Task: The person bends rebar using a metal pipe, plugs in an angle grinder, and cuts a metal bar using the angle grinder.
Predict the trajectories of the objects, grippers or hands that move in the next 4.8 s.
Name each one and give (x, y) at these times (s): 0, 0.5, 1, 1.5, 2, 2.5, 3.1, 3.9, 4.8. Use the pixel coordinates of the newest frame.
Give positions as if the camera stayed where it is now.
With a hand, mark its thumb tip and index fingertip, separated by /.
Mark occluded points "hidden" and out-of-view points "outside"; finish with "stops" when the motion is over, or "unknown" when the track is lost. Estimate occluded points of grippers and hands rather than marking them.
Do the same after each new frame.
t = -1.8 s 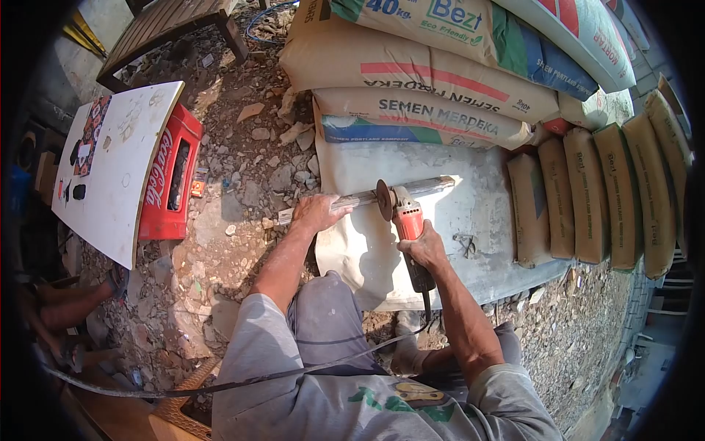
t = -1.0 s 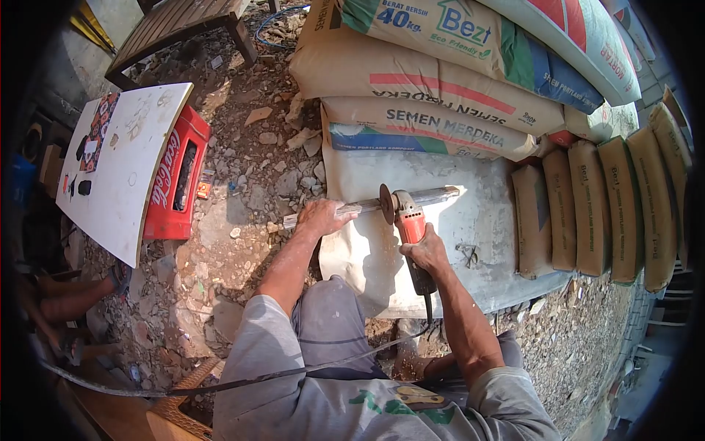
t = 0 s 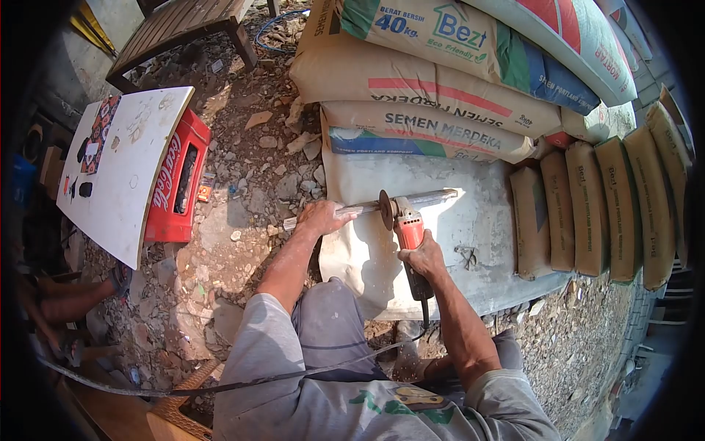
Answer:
red angle grinder: (411, 235) (411, 235) (410, 236) (409, 235) (425, 241) (465, 253) (496, 268) (491, 267) (472, 249)
metal bar: (346, 211) (346, 210) (347, 210) (344, 213) (340, 211) (357, 208) (413, 210) (414, 210) (355, 195)
left hand: (354, 219)/(341, 208) (354, 218)/(341, 208) (355, 216)/(341, 210) (356, 219)/(343, 211) (345, 210)/(339, 224) (372, 216)/(360, 198) (434, 217)/(431, 197) (432, 213)/(426, 199) (357, 177)/(357, 179)

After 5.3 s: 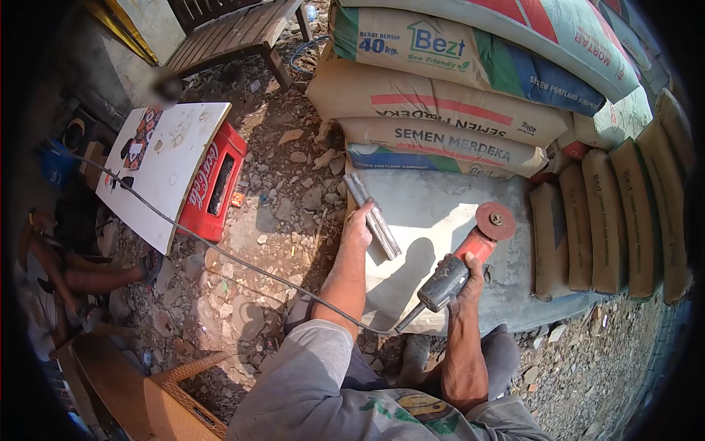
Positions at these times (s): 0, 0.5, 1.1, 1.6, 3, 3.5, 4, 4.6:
red angle grinder: (469, 254) (446, 252) (435, 263) (317, 203) (166, 143) (158, 140) (131, 135) (131, 135)
metal bar: (371, 216) (391, 224) (383, 246) (366, 241) stops
left hand: (371, 202)/(373, 200) (396, 232)/(380, 222) (378, 246)/(368, 249) (360, 413)/(408, 388) (144, 280)/(149, 290) (40, 214)/(42, 220) unknown
right hand: (470, 255)/(452, 256) (455, 245)/(433, 250) (438, 236)/(414, 252) (344, 189)/(305, 249) (168, 154)/(176, 141) (170, 140)/(188, 125) (91, 23)/(101, 18) unknown

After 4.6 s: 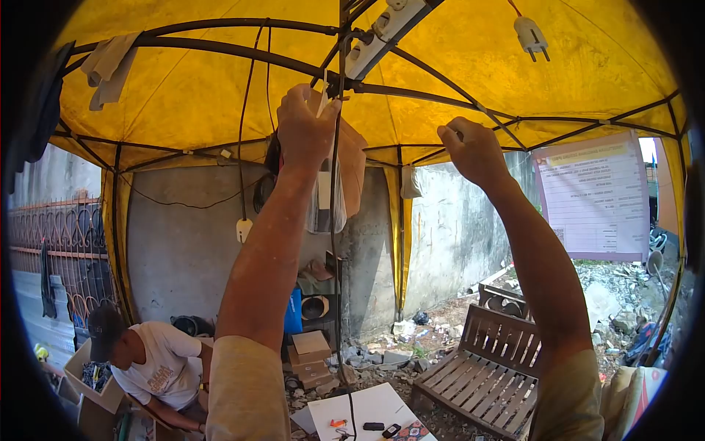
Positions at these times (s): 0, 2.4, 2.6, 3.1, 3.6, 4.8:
black grinder power cord: (335, 254) (452, 395) outside outside outside hidden
left hand: (334, 103)/(308, 90) (387, 432)/(380, 436) outside outside unknown
right hand: (443, 131)/(450, 138) (578, 258)/(588, 268) (570, 380)/(577, 383) outside outside unknown

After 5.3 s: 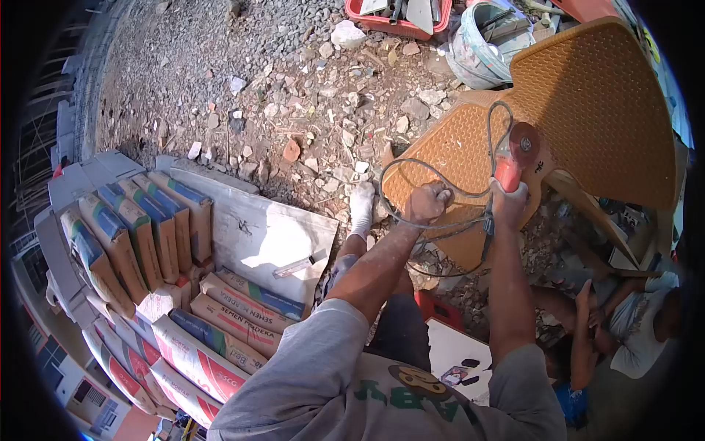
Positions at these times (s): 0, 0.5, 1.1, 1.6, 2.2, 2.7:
red angle grinder: (508, 176) (515, 181) (521, 186) (500, 164) (518, 185) (518, 185)
metal bar: (300, 265) (298, 265) (309, 273) (296, 271) (306, 207) (387, 195)
black grinder power cord: (424, 165) (421, 209) stops
left hand: (448, 198)/(444, 200) (297, 272)/(297, 275) (288, 265)/(297, 281) (283, 256)/(288, 257) (315, 239)/(318, 232) (406, 307)/(407, 282)
right hand: (496, 180)/(515, 183) (502, 187)/(532, 185) (503, 199)/(524, 199) (480, 176)/(506, 185) (453, 255)/(483, 245) (411, 288)/(410, 258)

